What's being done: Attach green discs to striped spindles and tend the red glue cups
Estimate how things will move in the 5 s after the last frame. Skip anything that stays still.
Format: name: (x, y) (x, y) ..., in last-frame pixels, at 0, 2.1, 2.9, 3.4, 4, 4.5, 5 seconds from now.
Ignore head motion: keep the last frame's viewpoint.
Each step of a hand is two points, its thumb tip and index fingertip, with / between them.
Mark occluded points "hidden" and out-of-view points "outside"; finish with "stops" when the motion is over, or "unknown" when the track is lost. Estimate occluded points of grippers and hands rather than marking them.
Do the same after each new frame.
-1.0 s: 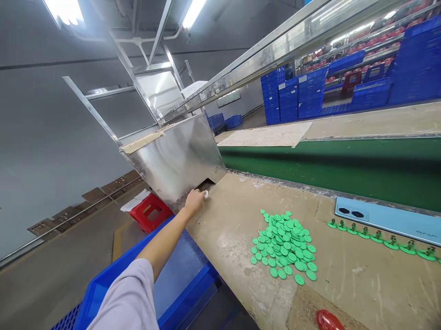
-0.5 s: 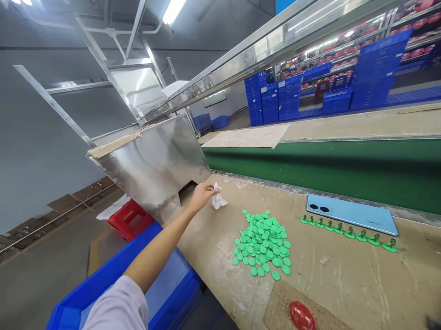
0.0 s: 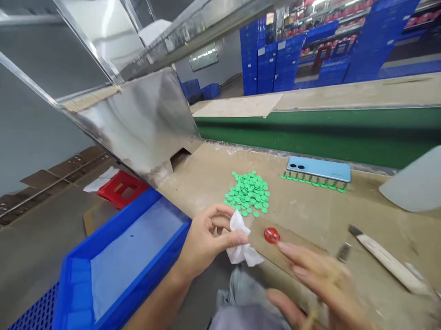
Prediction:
crumpled white tissue: (241, 242) (295, 322) (271, 301) (271, 294) (258, 279) (242, 253) (215, 206)
thin wooden-handled glue brush: (325, 289) hidden outside outside (287, 310) (363, 329) outside
left hand: (249, 234)/(234, 219) (250, 320)/(283, 257) (265, 300)/(281, 254) (271, 283)/(255, 263) (258, 291)/(265, 263) (235, 243)/(234, 246) (212, 206)/(212, 205)

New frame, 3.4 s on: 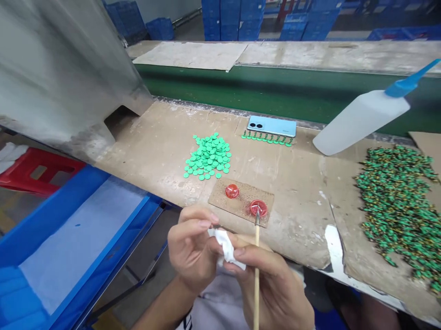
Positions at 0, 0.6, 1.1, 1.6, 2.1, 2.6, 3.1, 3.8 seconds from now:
crumpled white tissue: (225, 247) (215, 235) (203, 215) (172, 175) (199, 187) (173, 173) (159, 172) (159, 170)
thin wooden-handled glue brush: (257, 275) (240, 253) (292, 244) (321, 237) (320, 231) (328, 228) (336, 233) (340, 237)
left hand: (225, 238)/(210, 223) (214, 247)/(223, 219) (195, 208)/(195, 211) (168, 175)/(167, 175) (194, 183)/(195, 184) (168, 170)/(167, 169) (162, 164)/(158, 170) (162, 165)/(156, 170)
right hand: (232, 261)/(233, 257) (229, 248)/(220, 244) (268, 240)/(265, 240) (296, 229)/(293, 219) (299, 227)/(299, 216) (308, 225)/(299, 217) (315, 226)/(306, 214) (314, 224)/(303, 212)

